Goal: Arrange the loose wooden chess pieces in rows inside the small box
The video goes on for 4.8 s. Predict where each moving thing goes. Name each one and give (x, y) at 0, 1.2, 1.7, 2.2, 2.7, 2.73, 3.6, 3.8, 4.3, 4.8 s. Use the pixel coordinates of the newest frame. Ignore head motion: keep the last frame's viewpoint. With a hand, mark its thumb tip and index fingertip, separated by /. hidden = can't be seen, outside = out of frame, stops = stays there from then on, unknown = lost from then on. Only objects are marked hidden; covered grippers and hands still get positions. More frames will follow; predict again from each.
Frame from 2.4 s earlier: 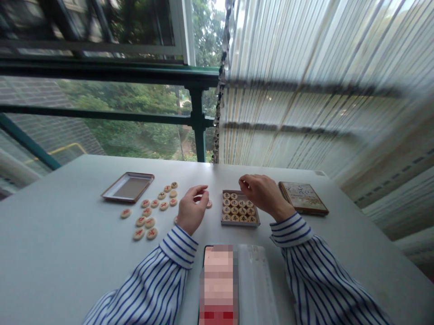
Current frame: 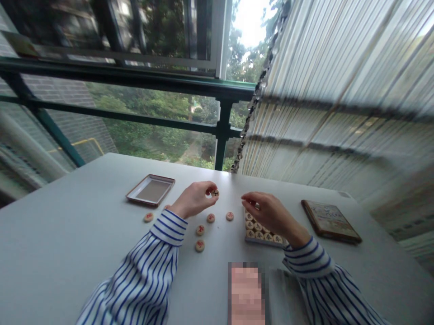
round wooden chess piece with black character: (214, 192) (257, 205) (259, 203) stops
left hand: (217, 197)/(218, 192) (261, 210)/(259, 201) (261, 210)/(259, 199) (264, 212)/(260, 202) (262, 206)/(259, 201) (262, 206)/(259, 200) (259, 202)/(256, 196) (258, 200)/(256, 196) (259, 199)/(257, 196) (254, 199)/(253, 196)
right hand: (246, 202)/(241, 201) (268, 201)/(264, 203) (263, 203)/(259, 204) (263, 203)/(259, 203) (264, 202)/(259, 202) (264, 202)/(259, 202) (263, 204)/(258, 200) (262, 206)/(257, 199) (261, 207)/(258, 201) (262, 207)/(260, 202)

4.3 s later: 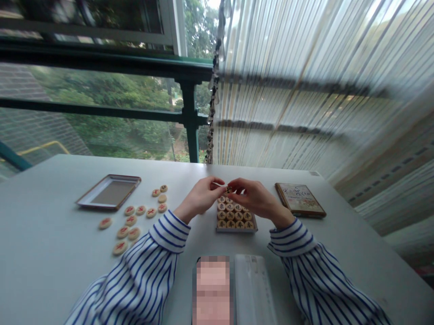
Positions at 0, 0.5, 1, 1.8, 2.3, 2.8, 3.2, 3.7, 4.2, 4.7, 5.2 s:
round wooden chess piece with black character: (229, 190) (230, 190) (236, 192) (237, 199) stops
left hand: (228, 187)/(226, 185) (223, 188)/(224, 185) (220, 194)/(222, 188) (220, 198)/(221, 191) stops
right hand: (229, 196)/(227, 190) (231, 196)/(230, 191) (236, 196)/(235, 193) (239, 199)/(241, 200) stops

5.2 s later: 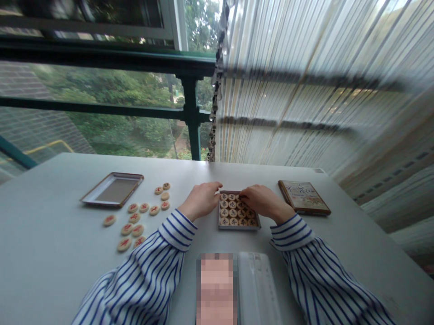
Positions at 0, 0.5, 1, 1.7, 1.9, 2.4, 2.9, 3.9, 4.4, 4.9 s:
round wooden chess piece with black character: (166, 186) (166, 186) (166, 186) (166, 186) (166, 186) (166, 186) (166, 186) (169, 178) (185, 173) (216, 183)
left hand: (220, 193)/(223, 187) (220, 193)/(223, 187) (220, 193)/(223, 186) (207, 178)/(207, 181) (199, 173)/(198, 177) (169, 170)/(170, 170) (169, 184)/(166, 177) (171, 181)/(170, 179) (189, 175)/(188, 172) (219, 188)/(218, 181)
right hand: (244, 198)/(244, 201) (244, 196)/(245, 199) (248, 186)/(249, 191) (242, 185)/(243, 189) (238, 185)/(240, 189) (226, 188)/(224, 189) (191, 183)/(193, 186) (203, 185)/(202, 184) (221, 184)/(216, 182) (240, 186)/(236, 186)

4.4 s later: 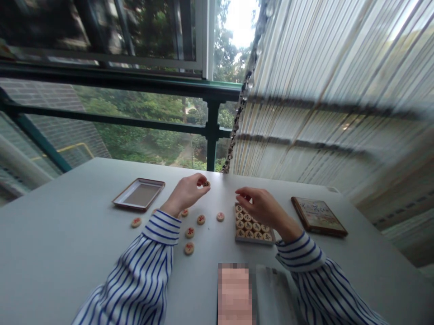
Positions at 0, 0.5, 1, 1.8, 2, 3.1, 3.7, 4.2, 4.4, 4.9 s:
round wooden chess piece with black character: (206, 184) (236, 195) (256, 201) (257, 203) (258, 205) (256, 200) stops
left hand: (210, 186)/(207, 183) (239, 200)/(237, 194) (260, 207)/(258, 200) (261, 205)/(258, 201) (259, 201)/(257, 200) stops
right hand: (239, 197)/(234, 195) (258, 200)/(253, 199) (263, 200)/(259, 202) (262, 203)/(257, 202) (262, 204)/(257, 203) (261, 201)/(255, 200) stops

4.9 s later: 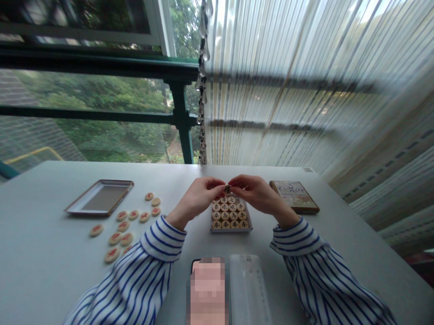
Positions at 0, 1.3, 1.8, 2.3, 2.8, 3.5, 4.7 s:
round wooden chess piece with black character: (227, 189) (235, 189) (239, 195) (239, 199) stops
left hand: (228, 187)/(229, 187) (216, 192)/(218, 187) (216, 194)/(217, 192) (215, 194)/(216, 194) (215, 195)/(216, 194) stops
right hand: (232, 190)/(227, 187) (237, 192)/(234, 190) (241, 198)/(240, 197) (239, 200)/(239, 198) (239, 200)/(239, 198) (240, 199)/(239, 199) (243, 199)/(240, 199)

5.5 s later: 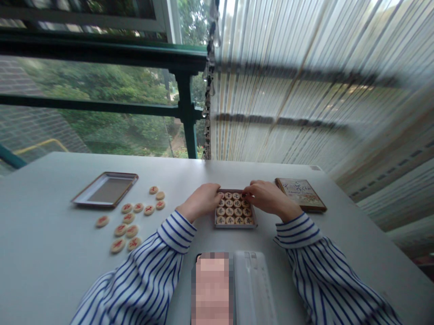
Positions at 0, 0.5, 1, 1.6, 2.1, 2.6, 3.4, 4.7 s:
left hand: (223, 194)/(222, 193) (222, 193)/(222, 193) (222, 193)/(222, 193) (221, 193)/(222, 194) (220, 192)/(220, 192) (219, 195)/(221, 195) (215, 192)/(216, 190) (195, 196)/(198, 193)
right hand: (248, 196)/(244, 196) (248, 196)/(244, 196) (247, 196)/(244, 195) (248, 196)/(244, 194) (250, 193)/(247, 188) (250, 196)/(247, 195) (248, 193)/(242, 186) (235, 201)/(228, 197)

